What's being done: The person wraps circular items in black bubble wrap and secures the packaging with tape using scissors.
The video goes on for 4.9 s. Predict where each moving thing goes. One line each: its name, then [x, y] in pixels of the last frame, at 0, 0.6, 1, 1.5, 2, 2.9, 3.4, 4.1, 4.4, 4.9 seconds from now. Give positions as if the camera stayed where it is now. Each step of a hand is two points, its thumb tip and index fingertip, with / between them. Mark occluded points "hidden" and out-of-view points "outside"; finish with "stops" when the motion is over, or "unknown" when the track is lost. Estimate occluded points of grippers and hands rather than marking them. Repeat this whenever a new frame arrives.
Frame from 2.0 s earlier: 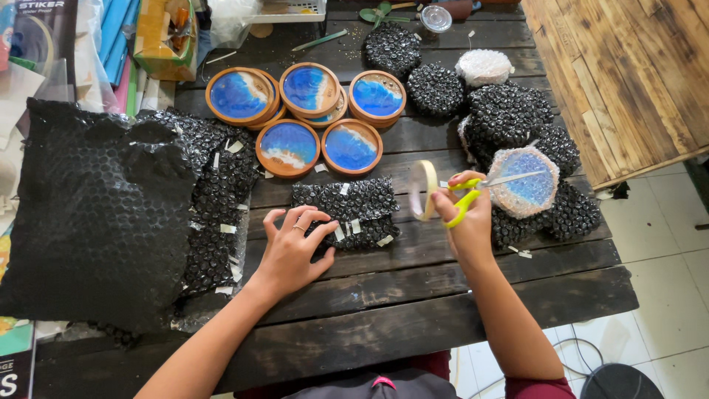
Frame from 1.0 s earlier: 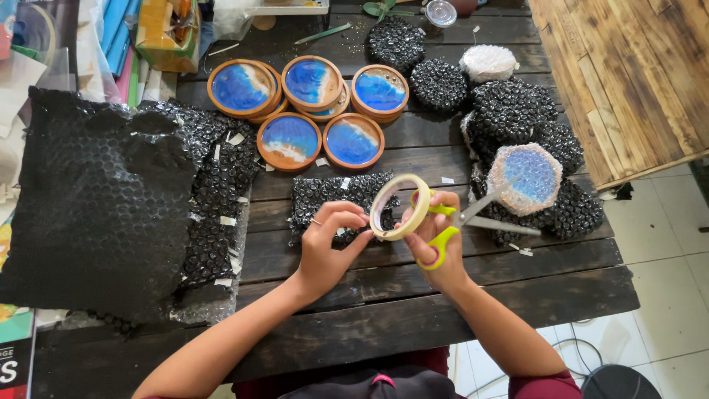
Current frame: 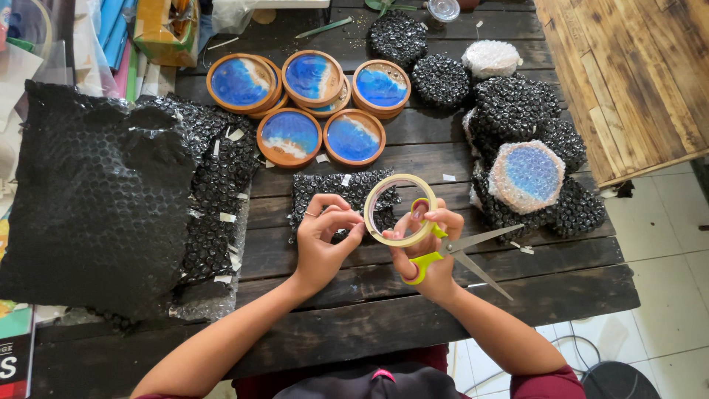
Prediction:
roll of masking tape: [400, 209] [395, 202] [397, 198] [371, 174] [381, 187] [391, 215] [358, 168] [389, 202] stops
yellow-green scissors: [445, 247] [445, 227] [454, 213] [402, 226] [444, 229] [434, 213] [404, 238] [376, 241] stops
left hand: [363, 225]/[362, 217] [372, 239]/[369, 235] [371, 234]/[369, 231] [329, 189]/[331, 191] [346, 205]/[348, 205] [357, 219]/[365, 219] [322, 187]/[329, 185] [358, 215]/[358, 215] stops
right hand: [392, 246]/[431, 221] [394, 234]/[427, 211] [402, 223]/[430, 194] [379, 260]/[409, 194] [395, 222]/[424, 213] [407, 208]/[421, 211] [423, 275]/[372, 243] [371, 281]/[365, 267] stops

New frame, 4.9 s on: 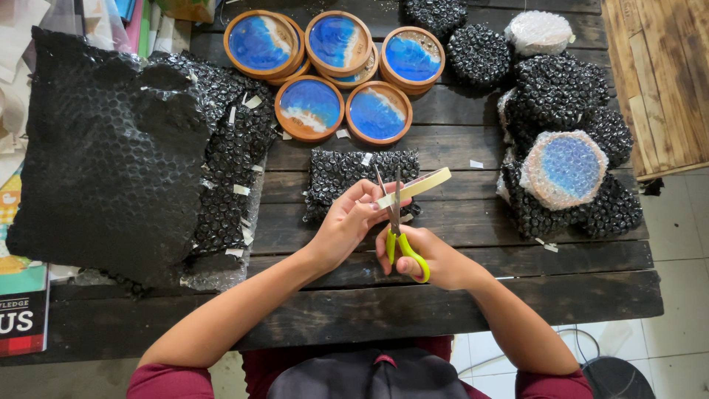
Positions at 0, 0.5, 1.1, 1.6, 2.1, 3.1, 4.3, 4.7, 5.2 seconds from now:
roll of masking tape: [415, 187] [421, 192] [420, 191] [419, 189] [414, 187] [451, 158] [461, 151] stops
yellow-green scissors: [395, 228] [396, 228] [398, 226] [397, 225] [413, 232] [488, 175] [479, 177] [462, 180] [461, 181]
small cut strip of masking tape: hidden hidden hidden hidden [376, 196] [374, 224] [374, 244] [369, 232] [371, 234]
left hand: [378, 203]/[377, 202] [381, 210]/[379, 208] [381, 206]/[380, 208] [381, 204]/[379, 206] [372, 198]/[372, 192] [368, 224]/[363, 221] [366, 240]/[365, 239] [361, 227]/[358, 230] [366, 233]/[363, 231]
right hand: [393, 264]/[378, 254] [396, 265]/[379, 254] [398, 263]/[383, 254] [402, 258]/[381, 255] [463, 274]/[378, 258] [466, 163]/[484, 161] [462, 198]/[486, 195] [447, 204]/[463, 202] [365, 244]/[376, 217]

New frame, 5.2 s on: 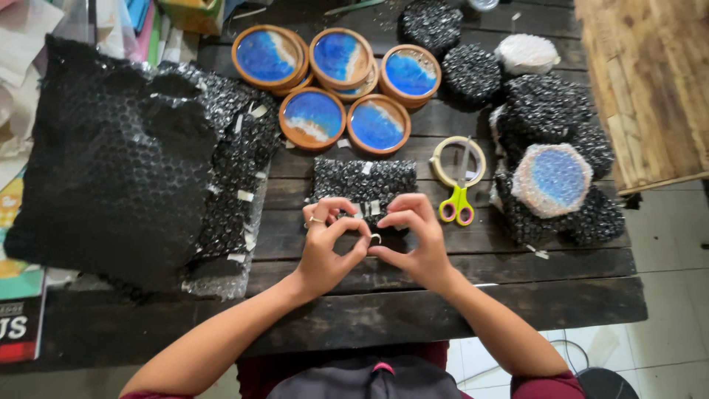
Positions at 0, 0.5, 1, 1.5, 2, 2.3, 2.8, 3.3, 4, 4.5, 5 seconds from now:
folded black bubble wrap package: [363, 194] [363, 194] [365, 198] [365, 219] [360, 219] [360, 219] [358, 218] [360, 220] stops
small cut strip of masking tape: [376, 238] [391, 221] [394, 215] [401, 209] [398, 214] [398, 192] [395, 194] [384, 201] [385, 201] [386, 200] [397, 188]
left hand: [370, 237]/[367, 235] [369, 234]/[370, 215] [370, 243]/[352, 204] [381, 257]/[359, 240] [356, 224]/[360, 212] [337, 201]/[336, 197] [354, 221]/[354, 191] [370, 227]/[361, 182] [376, 216]/[361, 181] [377, 216]/[361, 180] [375, 212]/[365, 186]
right hand: [369, 248]/[380, 222] [394, 218]/[397, 217] [403, 213]/[402, 214] [405, 207]/[402, 208] [402, 209]/[402, 210] [401, 187]/[400, 192] [399, 191]/[399, 197] [388, 197]/[388, 200] [388, 198]/[389, 201] [392, 194]/[390, 198] [406, 184]/[404, 188]

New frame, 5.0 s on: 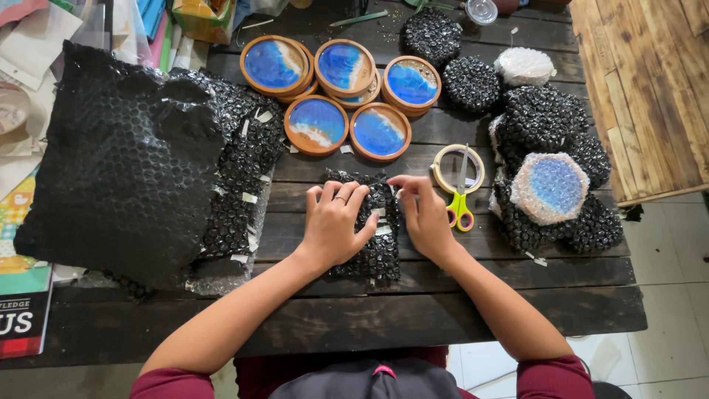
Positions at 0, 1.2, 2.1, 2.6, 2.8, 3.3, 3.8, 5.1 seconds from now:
small cut strip of masking tape: [398, 193] [392, 188] [381, 210] [391, 215] [391, 219] [402, 215] [385, 218] [389, 219]
left hand: [376, 216]/[367, 191] [378, 222]/[366, 192] [383, 222]/[360, 192] [387, 231]/[376, 193] [386, 234]/[381, 200] [388, 239]/[371, 210] [390, 238]/[369, 212] [381, 235]/[368, 210]
right hand: [406, 189]/[405, 193] [398, 182]/[397, 186] [383, 205]/[385, 208] [394, 212]/[395, 214] [395, 217]/[398, 216] [408, 214]/[406, 214] [391, 219]/[395, 219] [393, 218]/[394, 216]

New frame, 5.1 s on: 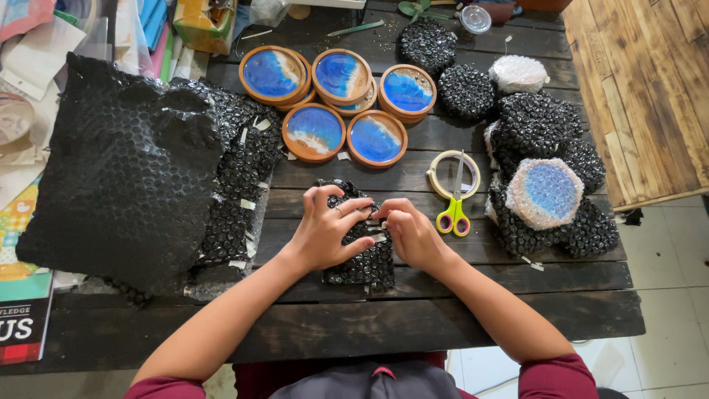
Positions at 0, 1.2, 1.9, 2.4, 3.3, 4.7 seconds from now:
folded black bubble wrap package: [357, 235] [359, 237] [355, 241] [376, 241] [372, 214] [389, 224]
small cut strip of masking tape: [384, 225] hidden [382, 228] [408, 210] [407, 208] [376, 239]
left hand: [376, 241]/[364, 216] [374, 259]/[370, 215] [306, 255]/[358, 218] [343, 267]/[362, 217] [338, 214]/[354, 210] [373, 249]/[370, 236]
right hand: [388, 223]/[389, 222] [377, 228]/[380, 227] [387, 224]/[381, 222] [415, 205]/[410, 209] [413, 206]/[413, 207] [377, 239]/[387, 239]

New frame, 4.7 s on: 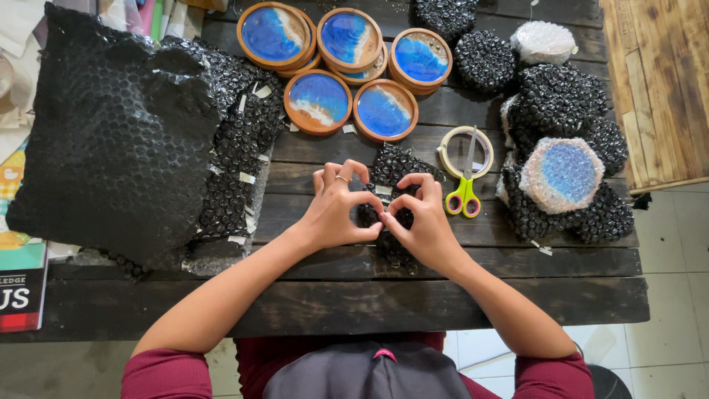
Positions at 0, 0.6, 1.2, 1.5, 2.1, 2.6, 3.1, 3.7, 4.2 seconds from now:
small cut strip of masking tape: [382, 217] [389, 201] [391, 201] [386, 211] [382, 207] stops
left hand: [379, 228]/[376, 214] [382, 222]/[374, 219] [379, 220]/[376, 202] [378, 218]/[373, 202] [368, 218]/[369, 215] [374, 215]/[365, 220] stops
right hand: [384, 218]/[394, 218] [398, 201]/[405, 202] [399, 199]/[406, 200] [396, 210]/[405, 216] [397, 207]/[403, 213] [393, 203]/[406, 205] [382, 213]/[396, 214] [380, 218]/[393, 217] [382, 211]/[396, 215]

